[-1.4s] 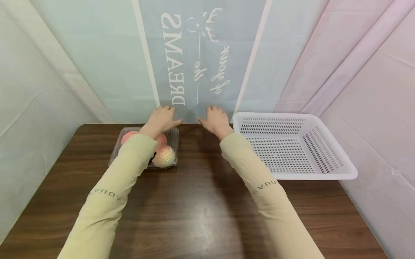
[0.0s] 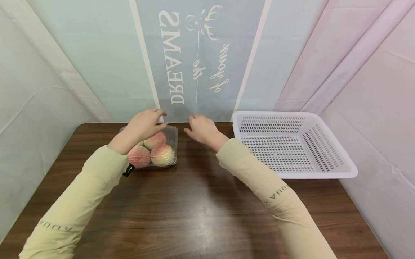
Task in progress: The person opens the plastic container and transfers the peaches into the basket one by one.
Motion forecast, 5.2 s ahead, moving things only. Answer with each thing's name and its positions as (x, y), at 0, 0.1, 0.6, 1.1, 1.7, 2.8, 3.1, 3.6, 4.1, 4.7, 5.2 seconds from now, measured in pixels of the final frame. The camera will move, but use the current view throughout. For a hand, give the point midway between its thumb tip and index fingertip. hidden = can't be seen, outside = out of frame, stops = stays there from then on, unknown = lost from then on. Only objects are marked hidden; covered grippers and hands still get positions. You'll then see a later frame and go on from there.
left hand: (168, 120) (166, 119) (158, 118) (149, 121) (135, 125) (112, 134) (110, 136) (107, 141) (108, 146) stops
right hand: (189, 125) (189, 124) (189, 127) (186, 130) (185, 135) (184, 139) (183, 140) (182, 143) (180, 147) stops

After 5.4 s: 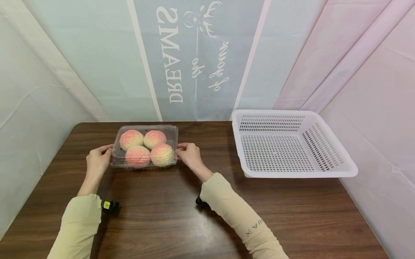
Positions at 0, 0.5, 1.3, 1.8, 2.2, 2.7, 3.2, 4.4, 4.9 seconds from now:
clear plastic clamshell container of peaches: (145, 147) (150, 147) (157, 148) (161, 149) (165, 151) (170, 151) (173, 151) (178, 152) (177, 152)
left hand: (110, 147) (116, 148) (123, 148) (129, 150) (133, 151) (138, 152) (142, 152) (147, 152) (147, 153)
right hand: (179, 148) (183, 149) (190, 151) (195, 152) (199, 153) (203, 154) (208, 154) (212, 153) (212, 153)

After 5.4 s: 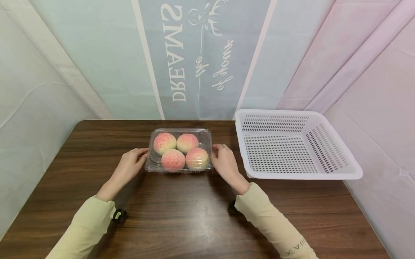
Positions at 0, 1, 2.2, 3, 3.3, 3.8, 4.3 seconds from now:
left hand: (148, 152) (147, 155) (146, 159) (147, 163) stops
right hand: (216, 150) (208, 146) (194, 148) (181, 151) (176, 152) (171, 156) (168, 158)

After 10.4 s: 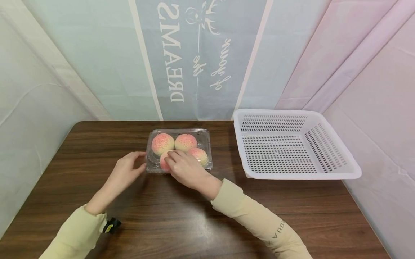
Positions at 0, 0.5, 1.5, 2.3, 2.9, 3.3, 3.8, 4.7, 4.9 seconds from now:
left hand: (145, 160) (149, 159) (160, 163) (169, 164) (173, 165) (177, 165) (182, 165) (189, 166) (191, 166)
right hand: (169, 164) (173, 164) (180, 161) (191, 159) (202, 155) (207, 155) (211, 155) (216, 158) (216, 159)

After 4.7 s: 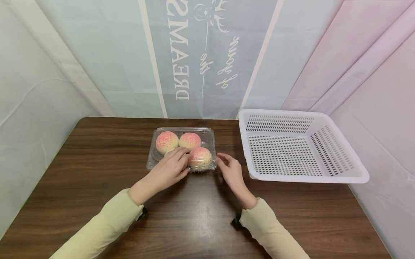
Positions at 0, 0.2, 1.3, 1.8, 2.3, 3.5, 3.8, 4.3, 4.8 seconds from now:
left hand: (193, 164) (195, 164) (199, 161) (202, 160) (206, 160) (209, 157) stops
right hand: (220, 157) (220, 158) (219, 164) stops

